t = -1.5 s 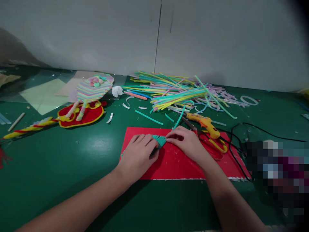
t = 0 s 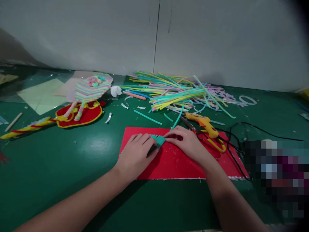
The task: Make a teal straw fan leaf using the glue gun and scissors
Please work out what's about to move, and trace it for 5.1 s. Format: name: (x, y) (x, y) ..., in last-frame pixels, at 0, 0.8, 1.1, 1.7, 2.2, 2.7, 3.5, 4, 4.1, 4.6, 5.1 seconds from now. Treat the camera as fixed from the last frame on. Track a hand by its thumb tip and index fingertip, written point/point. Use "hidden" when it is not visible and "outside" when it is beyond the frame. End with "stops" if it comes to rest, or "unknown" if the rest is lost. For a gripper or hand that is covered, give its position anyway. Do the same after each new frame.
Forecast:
long teal straw strip: (176, 122) (176, 123) (176, 122) (177, 121) (177, 121) (178, 120) (178, 119) (178, 119) (178, 119) (172, 128) (170, 129)
left hand: (156, 148)/(154, 148) (155, 148)/(155, 148) (152, 142)/(154, 144) (149, 139)/(151, 141) (153, 142)/(152, 143) (152, 142)/(153, 143) (152, 144)/(153, 145) stops
right hand: (167, 138)/(164, 139) (167, 137)/(163, 137) (169, 132)/(166, 137) (170, 127)/(165, 133) (161, 137)/(161, 138) (162, 136)/(162, 138) (163, 134)/(163, 136) (167, 131)/(168, 134) (167, 130)/(167, 133) (168, 117)/(169, 120) (163, 114)/(164, 117)

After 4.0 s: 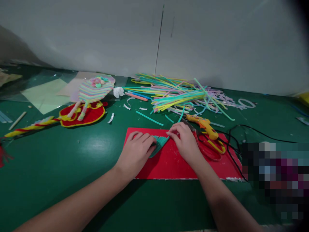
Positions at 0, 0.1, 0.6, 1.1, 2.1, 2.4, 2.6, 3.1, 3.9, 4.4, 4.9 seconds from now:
teal fan-shaped leaf: (157, 145) (157, 145) (157, 145) (157, 145) (158, 144) (157, 144) (156, 146) (154, 147) (147, 152) (145, 147) (145, 147)
long teal straw strip: (180, 121) (180, 120) (174, 129) (171, 130) (173, 129) (172, 130) (172, 130) (183, 116) (183, 119) (183, 119) (177, 125)
left hand: (154, 144)/(155, 146) (154, 145)/(155, 146) (154, 144)/(154, 146) (153, 145)/(154, 146) (154, 145)/(154, 145) (153, 145)/(155, 145) (155, 142)/(157, 140) (169, 130)/(169, 133) (170, 142)/(165, 146) (140, 115)/(138, 119) (122, 115)/(121, 115)
right hand: (169, 132)/(169, 134) (169, 131)/(169, 134) (170, 119)/(171, 121) (165, 115)/(166, 118) (174, 121)/(170, 121) (171, 123)/(169, 123) (168, 125)/(169, 124) (167, 130)/(170, 127) (165, 145)/(168, 139) (169, 133)/(171, 133) (180, 120)/(181, 118)

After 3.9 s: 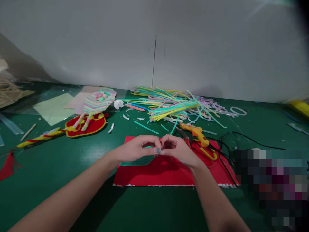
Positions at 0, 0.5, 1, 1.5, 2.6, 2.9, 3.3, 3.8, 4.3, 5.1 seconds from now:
teal fan-shaped leaf: (142, 159) (141, 155) (141, 155) (141, 155) (151, 152) (151, 152) (149, 154) stops
orange glue gun: (196, 132) (196, 132) (196, 132) (196, 132) (211, 129) (210, 130) (210, 133) stops
left hand: (161, 150)/(158, 154) (137, 126)/(135, 129) (121, 125)/(121, 125) (142, 144)/(144, 142) (152, 153)/(150, 147) (152, 152)/(150, 146) (147, 147)/(149, 145) (146, 146)/(149, 145) (146, 144)/(149, 138) (145, 148)/(150, 144)
right hand: (158, 153)/(161, 147) (162, 142)/(164, 141) (172, 130)/(174, 128) (174, 129)/(174, 128) (213, 131)/(214, 132) (213, 132)/(216, 132) (171, 139)/(174, 139) (161, 140)/(162, 142) (158, 145)/(162, 142) (153, 151)/(155, 152)

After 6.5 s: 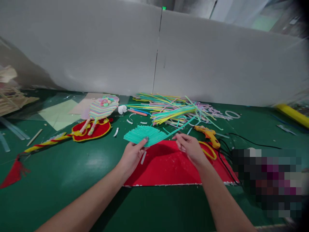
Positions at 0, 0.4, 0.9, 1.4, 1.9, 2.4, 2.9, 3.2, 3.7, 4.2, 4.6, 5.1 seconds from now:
teal fan-shaped leaf: (145, 136) (143, 134) (144, 115) (124, 101) (131, 107) (139, 115) stops
long teal straw strip: (182, 127) (181, 124) (181, 113) (169, 96) (172, 103) (177, 110) (177, 110) (177, 110) (177, 111) (177, 111) (178, 113) (177, 115)
red and yellow scissors: (203, 149) (194, 145) (189, 141) (170, 135) (169, 137) (170, 136) stops
left hand: (149, 139)/(144, 139) (147, 137)/(143, 136) (148, 118)/(144, 117) (130, 102)/(126, 103) (137, 107)/(133, 108) (145, 115)/(142, 114) stops
right hand: (176, 135)/(173, 141) (198, 151)/(195, 143) (194, 148)/(195, 143) (167, 141)/(175, 144) (168, 144)/(170, 153) (169, 141)/(166, 149) (168, 140)/(166, 148) (168, 141)/(166, 149) (167, 140)/(167, 149) (166, 141)/(168, 150) (164, 142)/(167, 150) (167, 140)/(167, 150)

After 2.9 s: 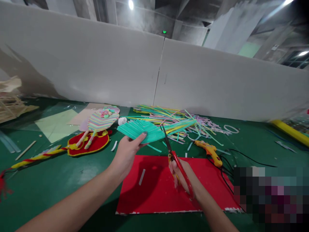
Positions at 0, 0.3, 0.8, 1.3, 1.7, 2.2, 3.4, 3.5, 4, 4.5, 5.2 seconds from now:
teal fan-shaped leaf: (141, 131) (140, 131) (140, 132) (141, 132) (141, 132) (141, 132) (139, 132) (140, 135) (156, 161) (157, 166) (157, 166)
long teal straw strip: (179, 126) (179, 126) (179, 127) (179, 127) (180, 129) (179, 131) (171, 144) (171, 144) (171, 144) (171, 144) (166, 144)
red and yellow scissors: (172, 155) (172, 155) (172, 155) (171, 155) (172, 155) (172, 155) (176, 151) (178, 151) (196, 157) (206, 163) (206, 163)
left hand: (147, 132)/(144, 130) (149, 133)/(144, 130) (148, 133)/(144, 131) (148, 133)/(144, 131) (148, 133)/(143, 131) (148, 133)/(144, 131) (147, 133)/(142, 131) (148, 136)/(143, 135) (157, 164)/(159, 164) (148, 176)/(151, 174) (132, 157)/(138, 153)
right hand: (171, 159)/(167, 166) (170, 160)/(167, 166) (169, 159)/(168, 167) (168, 159)/(170, 168) (166, 160)/(169, 168) (170, 159)/(169, 169) (171, 158)/(172, 163) (173, 157)/(177, 161) (199, 162)/(198, 158) (184, 145)/(179, 143) (173, 144)/(169, 143)

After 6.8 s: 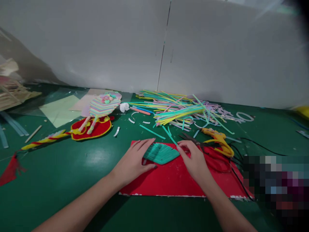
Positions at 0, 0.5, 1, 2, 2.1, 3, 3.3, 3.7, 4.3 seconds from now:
long teal straw strip: (172, 138) (171, 136) hidden hidden hidden (163, 163) (163, 163) (162, 164) (161, 154)
left hand: (156, 165)/(157, 140) (153, 159)/(156, 141) (152, 153)/(153, 138) (157, 163)/(160, 161) (158, 163)/(160, 163) (153, 160)/(156, 160) (145, 145)/(146, 147) (140, 140)/(140, 142) (139, 140)/(141, 142)
right hand: (180, 146)/(178, 148) (178, 145)/(179, 148) (171, 153)/(170, 155) (164, 161)/(161, 161) (165, 162)/(161, 162) (168, 161)/(164, 160) (174, 155)/(173, 152) (175, 154)/(173, 154) (179, 149)/(177, 151)

